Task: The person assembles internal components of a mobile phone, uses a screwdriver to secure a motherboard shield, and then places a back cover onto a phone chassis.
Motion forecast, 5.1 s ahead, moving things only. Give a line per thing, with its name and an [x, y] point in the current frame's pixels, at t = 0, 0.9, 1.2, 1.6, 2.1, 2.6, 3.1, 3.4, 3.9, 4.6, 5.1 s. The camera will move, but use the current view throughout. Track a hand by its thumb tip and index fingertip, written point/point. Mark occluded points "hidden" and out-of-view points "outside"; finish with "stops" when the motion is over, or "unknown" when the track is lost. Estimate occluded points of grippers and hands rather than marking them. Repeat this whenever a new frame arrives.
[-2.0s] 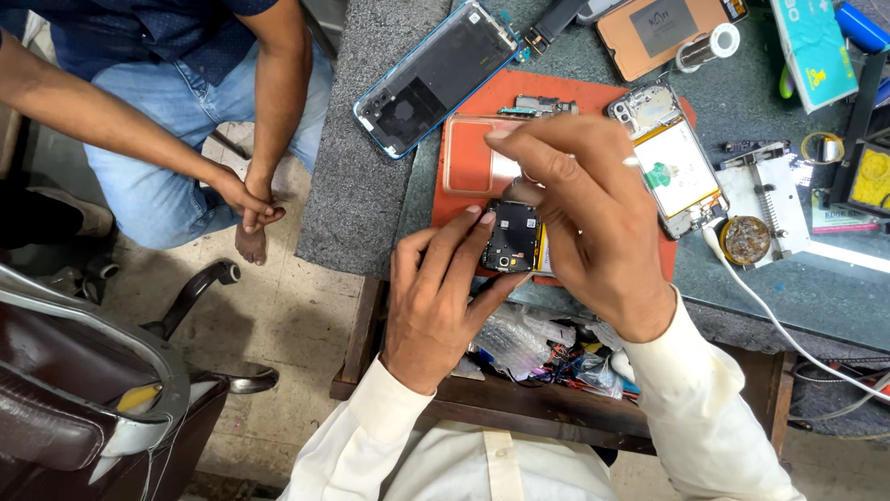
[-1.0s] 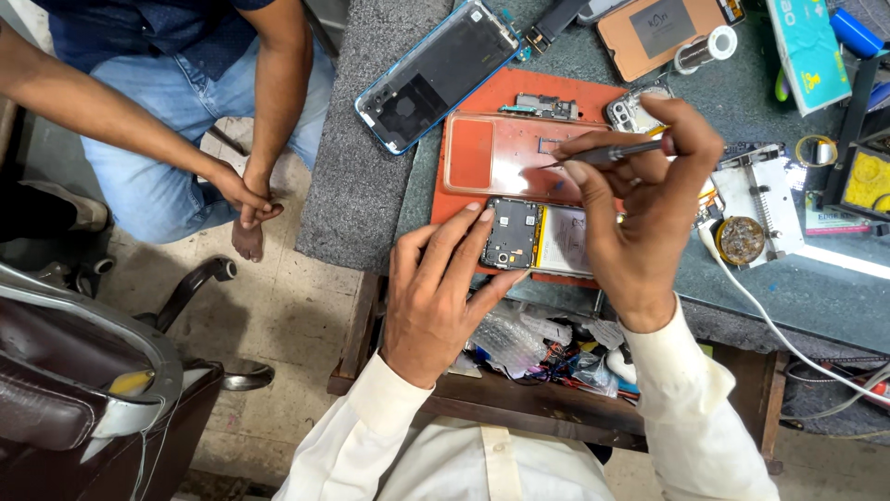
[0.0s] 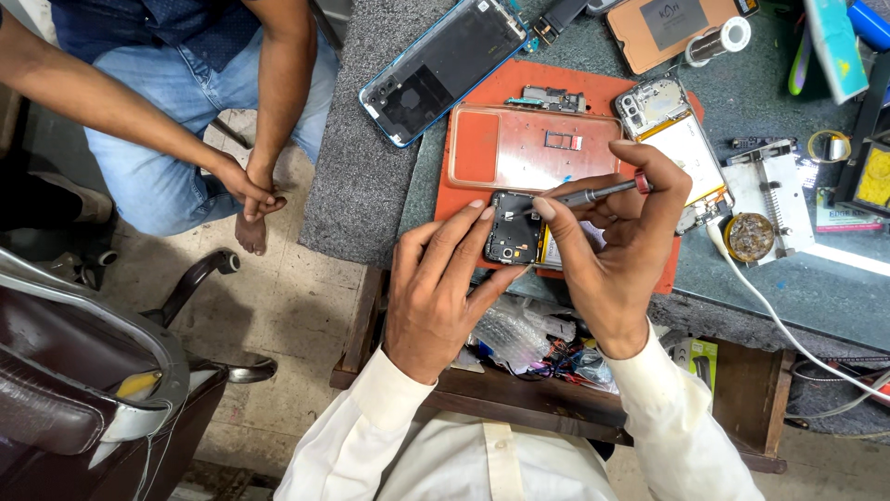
precision screwdriver with red cap: [587, 196] [542, 204] [524, 207] [526, 200] [528, 191] [529, 183] [634, 152] [646, 161] [561, 228] [556, 230] [513, 251]
right hand: [545, 204]/[617, 160] [531, 224]/[533, 179] [539, 219]/[519, 178] [534, 204]/[521, 167] [533, 209]/[498, 176] [527, 214]/[531, 147] [615, 164]/[667, 118] [616, 172]/[689, 131] [538, 244]/[586, 186] [535, 245]/[583, 191] [513, 266]/[521, 216]

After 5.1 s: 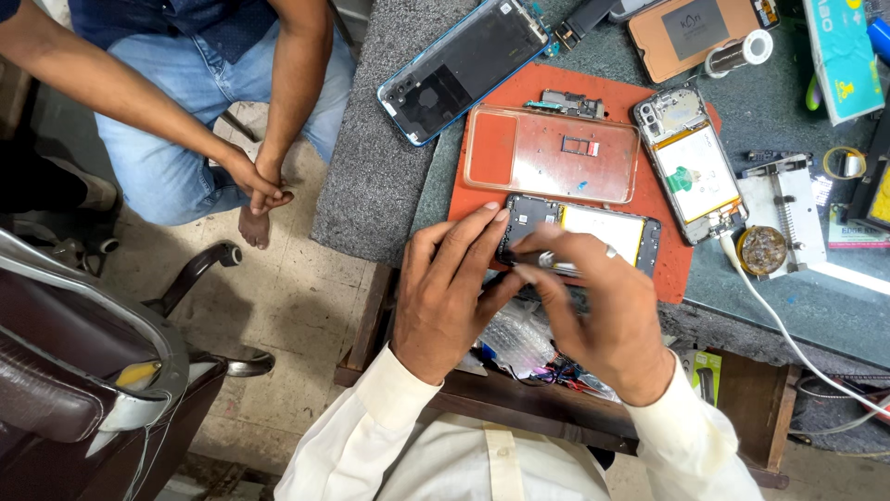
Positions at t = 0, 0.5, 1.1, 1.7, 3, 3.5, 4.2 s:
precision screwdriver with red cap: [528, 256] hidden hidden [699, 242] [830, 243] [753, 234] [607, 158]
right hand: [527, 270]/[539, 221] [527, 283]/[491, 246] [520, 272]/[497, 240] [658, 247]/[740, 217] [797, 245]/[876, 254] [717, 234]/[813, 215] [592, 168]/[637, 148]

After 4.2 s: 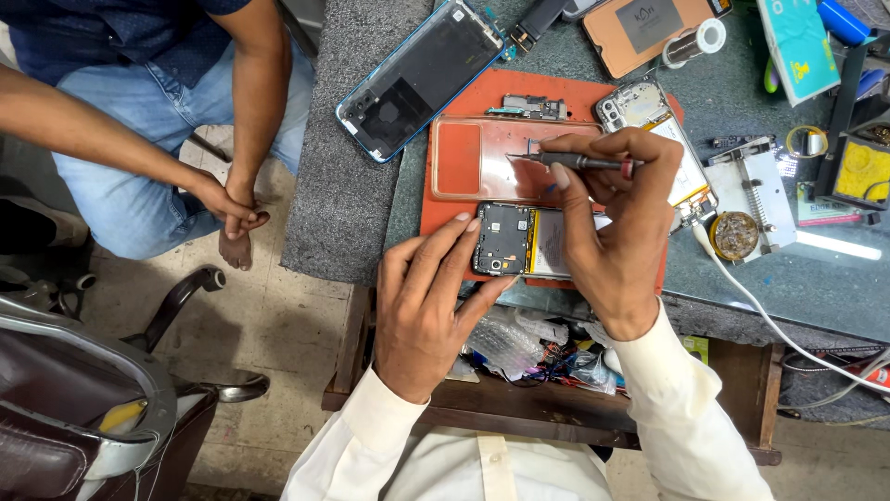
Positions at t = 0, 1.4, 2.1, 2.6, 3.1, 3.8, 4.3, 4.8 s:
precision screwdriver with red cap: [577, 161] [572, 245] [575, 245] [573, 247] [572, 245] [504, 236] hidden hidden
right hand: [563, 172]/[605, 151] [556, 251]/[609, 225] [560, 252]/[612, 226] [557, 254]/[609, 228] [557, 252]/[610, 226] [519, 251]/[504, 216] [509, 250]/[493, 219] [525, 249]/[489, 219]

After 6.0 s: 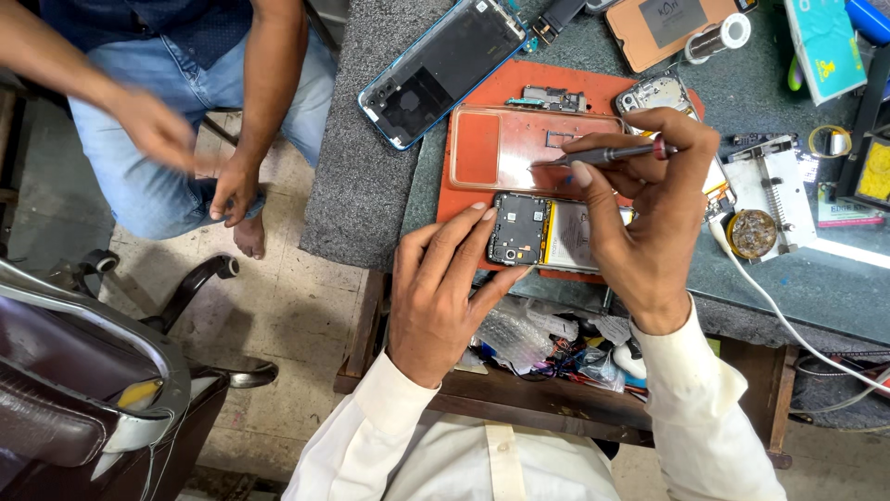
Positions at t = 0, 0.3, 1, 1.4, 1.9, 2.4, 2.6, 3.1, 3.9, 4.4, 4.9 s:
precision screwdriver with red cap: [606, 154] [620, 177] [577, 222] [575, 226] [574, 224] [551, 227] [538, 227] [531, 225] [552, 218] stops
left hand: [517, 271]/[488, 213] [516, 271]/[487, 212] [491, 247]/[487, 231] [488, 248]/[487, 230] [491, 250]/[488, 231] [507, 261]/[485, 214] stops
right hand: [580, 167]/[638, 130] [589, 190]/[660, 155] [555, 235]/[612, 184] [552, 239]/[610, 191] [554, 238]/[607, 190] [545, 238]/[577, 188] [535, 238]/[558, 189] [529, 238]/[541, 180] [532, 224]/[569, 170] [528, 229]/[562, 174] [529, 231]/[563, 177]

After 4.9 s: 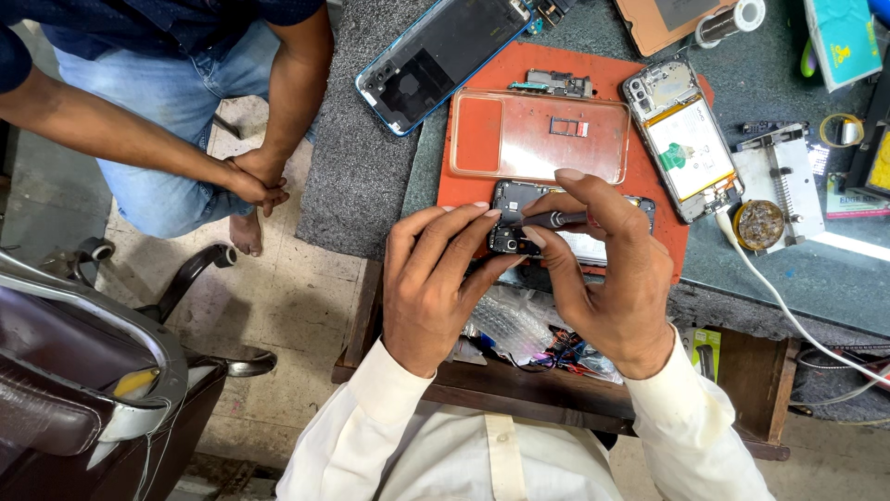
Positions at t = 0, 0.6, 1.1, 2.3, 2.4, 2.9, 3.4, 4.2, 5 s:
precision screwdriver with red cap: [553, 220] hidden hidden [678, 109] [675, 101] [690, 130] [611, 177] [585, 180] [549, 184]
right hand: [535, 230]/[573, 176] [544, 240]/[517, 203] [528, 234]/[500, 194] [644, 124]/[715, 93] [645, 116]/[712, 85] [648, 151]/[739, 119] [576, 187]/[648, 158] [556, 193]/[620, 163] [538, 199]/[574, 153]

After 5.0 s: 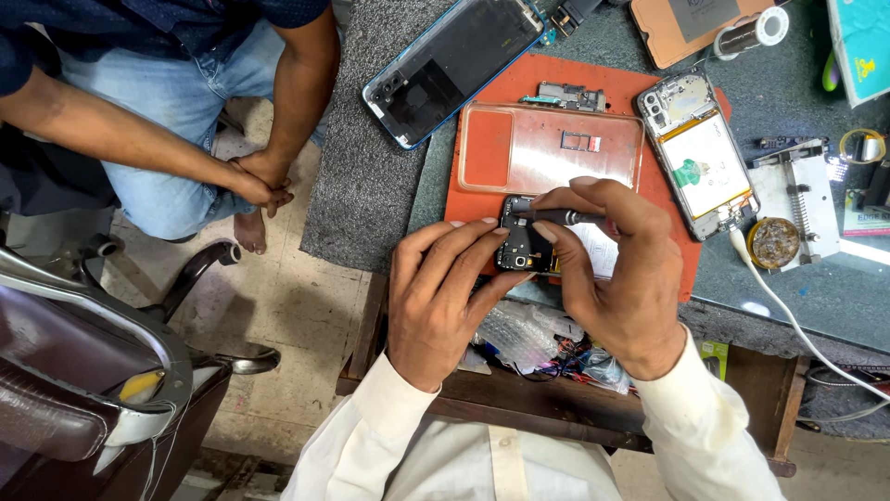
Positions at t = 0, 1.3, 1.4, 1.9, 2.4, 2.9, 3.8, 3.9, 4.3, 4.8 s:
precision screwdriver with red cap: [562, 217] hidden hidden hidden hidden [814, 113] [855, 93] stops
blue phone back cover: [452, 68] [452, 68] [452, 68] [452, 68] [452, 68] [452, 68] [452, 68] [452, 68] [457, 52] [499, 68]
left hand: [521, 277]/[501, 231] [518, 272]/[500, 231] [519, 273]/[499, 230] [526, 278]/[500, 230] [524, 278]/[501, 231] [518, 278]/[504, 232] [455, 128]/[401, 42] [454, 125]/[397, 27] [457, 128]/[395, 16] [499, 170]/[420, 34]
right hand: [549, 222]/[587, 181] [530, 203]/[502, 164] [530, 205]/[503, 165] [525, 209]/[475, 178] [521, 223]/[521, 175] [803, 145]/[831, 135] [700, 261]/[705, 256] [701, 267]/[710, 262] [698, 265]/[709, 257] [730, 268]/[744, 266]

